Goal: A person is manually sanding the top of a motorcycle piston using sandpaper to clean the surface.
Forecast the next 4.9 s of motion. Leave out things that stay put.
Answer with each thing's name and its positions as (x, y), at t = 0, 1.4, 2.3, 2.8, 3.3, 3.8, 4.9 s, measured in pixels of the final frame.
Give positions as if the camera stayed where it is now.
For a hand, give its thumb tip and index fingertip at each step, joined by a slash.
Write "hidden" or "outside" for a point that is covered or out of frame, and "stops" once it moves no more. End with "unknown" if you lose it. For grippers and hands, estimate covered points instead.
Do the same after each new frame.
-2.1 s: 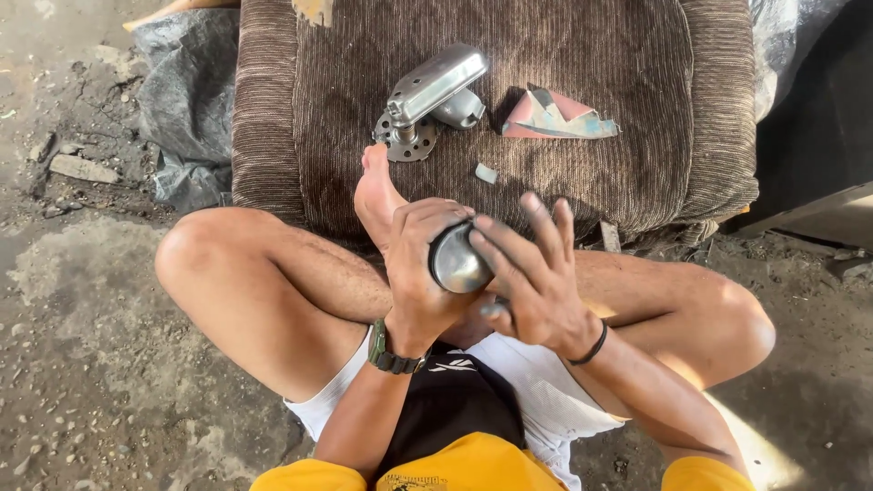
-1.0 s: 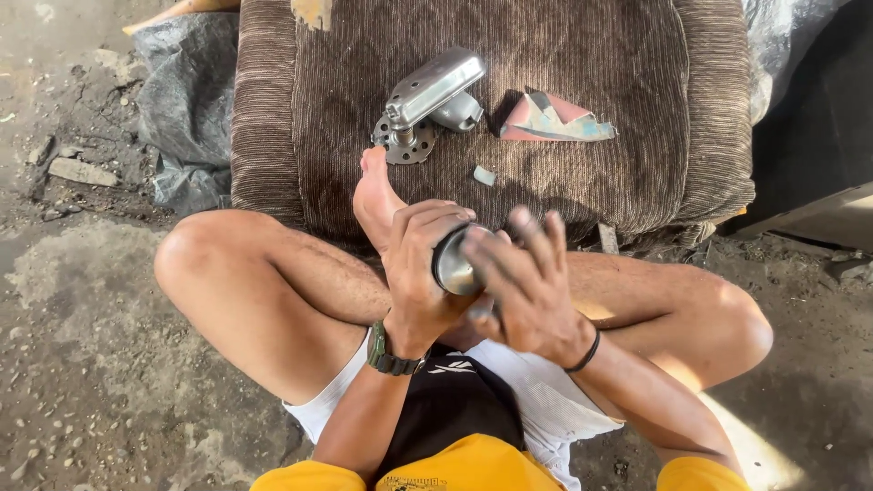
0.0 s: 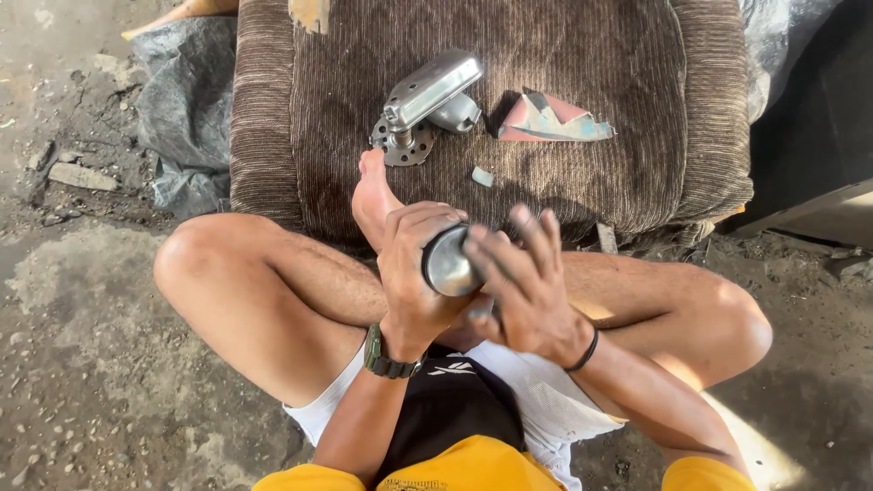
left hand: (489, 238)/(459, 218) (480, 230)/(463, 217) (492, 265)/(451, 218) (497, 272)/(463, 225) (497, 281)/(469, 233) (504, 279)/(470, 232) (504, 270)/(473, 232)
right hand: (474, 310)/(464, 240) (471, 307)/(465, 230) (479, 319)/(469, 253) (479, 332)/(462, 277) (490, 345)/(461, 299) (498, 323)/(465, 271) (478, 342)/(452, 288)

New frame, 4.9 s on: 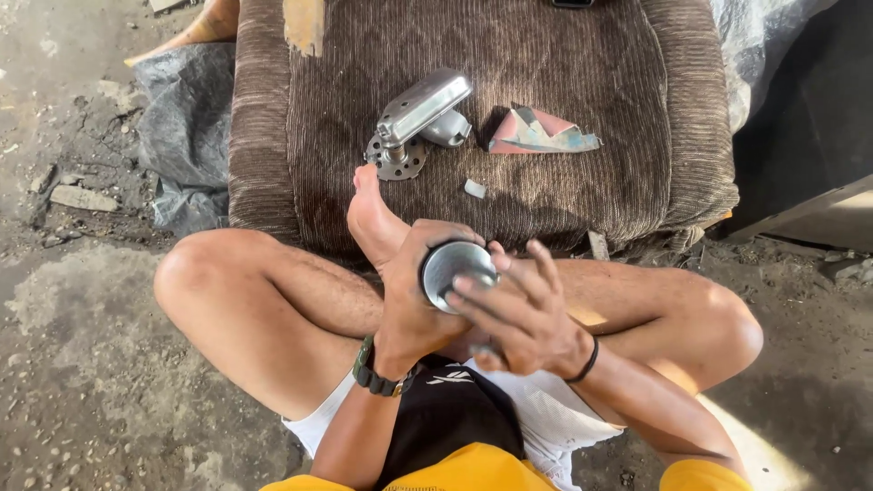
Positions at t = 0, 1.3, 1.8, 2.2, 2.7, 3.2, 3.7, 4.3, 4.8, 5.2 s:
round metal piston: (458, 276) (468, 283) (471, 284) (469, 279) (459, 273) (469, 262) (467, 287) (486, 348) (488, 396) (486, 410)
small dark sandpaper scrap: hidden hidden hidden hidden (473, 259) hidden hidden (485, 349) hidden hidden
left hand: (498, 279)/(467, 243) (487, 283)/(477, 242) (491, 299)/(485, 246) (498, 289)/(478, 244) (502, 271)/(471, 237) (503, 259)/(481, 229) (502, 311)/(481, 250) (528, 372)/(500, 306) (538, 404)/(510, 358) (521, 414)/(500, 370)
right hand: (475, 350)/(449, 298) (487, 319)/(466, 250) (493, 325)/(460, 265) (501, 323)/(464, 279) (502, 322)/(471, 261) (471, 343)/(467, 275) (473, 368)/(478, 294) (482, 437)/(489, 358) (505, 453)/(520, 355) (488, 471)/(481, 395)

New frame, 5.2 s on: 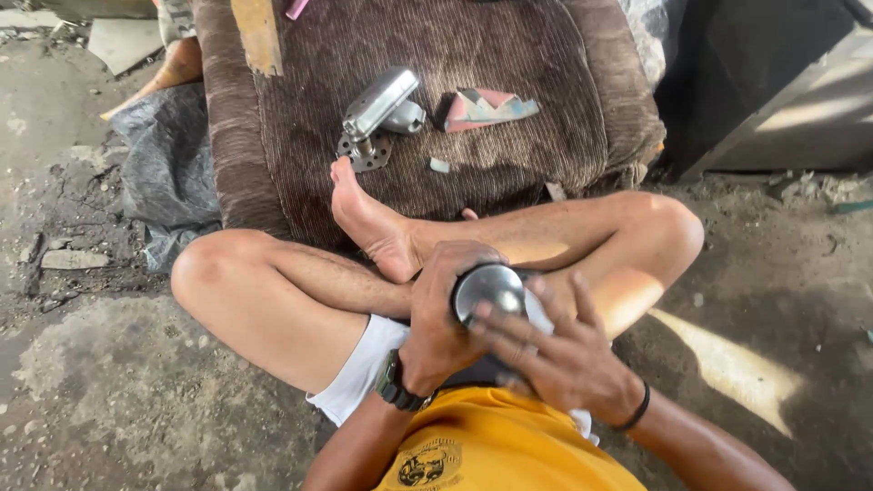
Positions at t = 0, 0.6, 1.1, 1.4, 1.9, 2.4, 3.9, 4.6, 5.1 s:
round metal piston: (488, 296) (499, 299) (495, 303) (499, 298) (495, 295) (494, 304) (508, 317) (516, 333) (514, 330)
small dark sandpaper scrap: hidden hidden hidden hidden (493, 308) hidden (517, 326) hidden hidden
left hand: (515, 297)/(493, 259) (520, 307)/(506, 262) (533, 314)/(507, 265) (519, 299)/(502, 261) (521, 309)/(502, 256) (530, 311)/(503, 265) (543, 361)/(534, 290) (547, 377)/(542, 304) (543, 374)/(539, 303)
right hand: (501, 370)/(485, 312) (492, 381)/(480, 325) (515, 354)/(508, 285) (503, 394)/(484, 326) (507, 371)/(497, 313) (518, 354)/(508, 302) (536, 361)/(523, 334) (551, 360)/(540, 329) (543, 350)/(539, 338)

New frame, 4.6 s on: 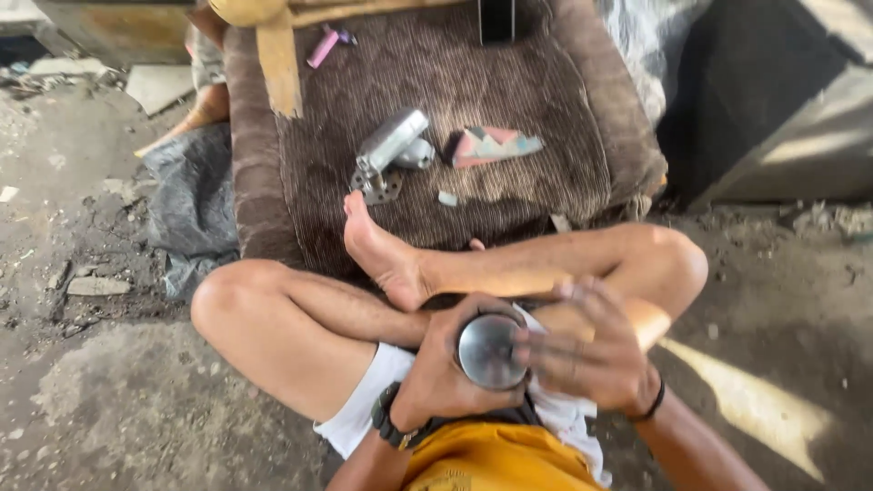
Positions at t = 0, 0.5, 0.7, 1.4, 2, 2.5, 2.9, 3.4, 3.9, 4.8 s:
round metal piston: (492, 351) (490, 347) (489, 353) (488, 338) (479, 334) (482, 328) (477, 318) (471, 319) (464, 317) (477, 326)
small dark sandpaper scrap: hidden hidden hidden (496, 357) (501, 330) (505, 307) (510, 308) (496, 313) stops
left hand: (523, 393)/(516, 321) (519, 390)/(513, 320) (522, 387)/(514, 316) (521, 379)/(511, 311) (508, 362)/(502, 310) (512, 356)/(498, 291) (518, 328)/(491, 282) (518, 308)/(486, 283) (509, 299)/(472, 279) (513, 307)/(495, 287)
right hand: (530, 376)/(519, 346) (520, 366)/(515, 355) (524, 367)/(521, 359) (514, 387)/(499, 366) (511, 375)/(504, 359) (508, 325)/(506, 313) (510, 308)/(517, 305) (506, 303)/(479, 276) (497, 302)/(473, 275) (495, 308)/(489, 276)

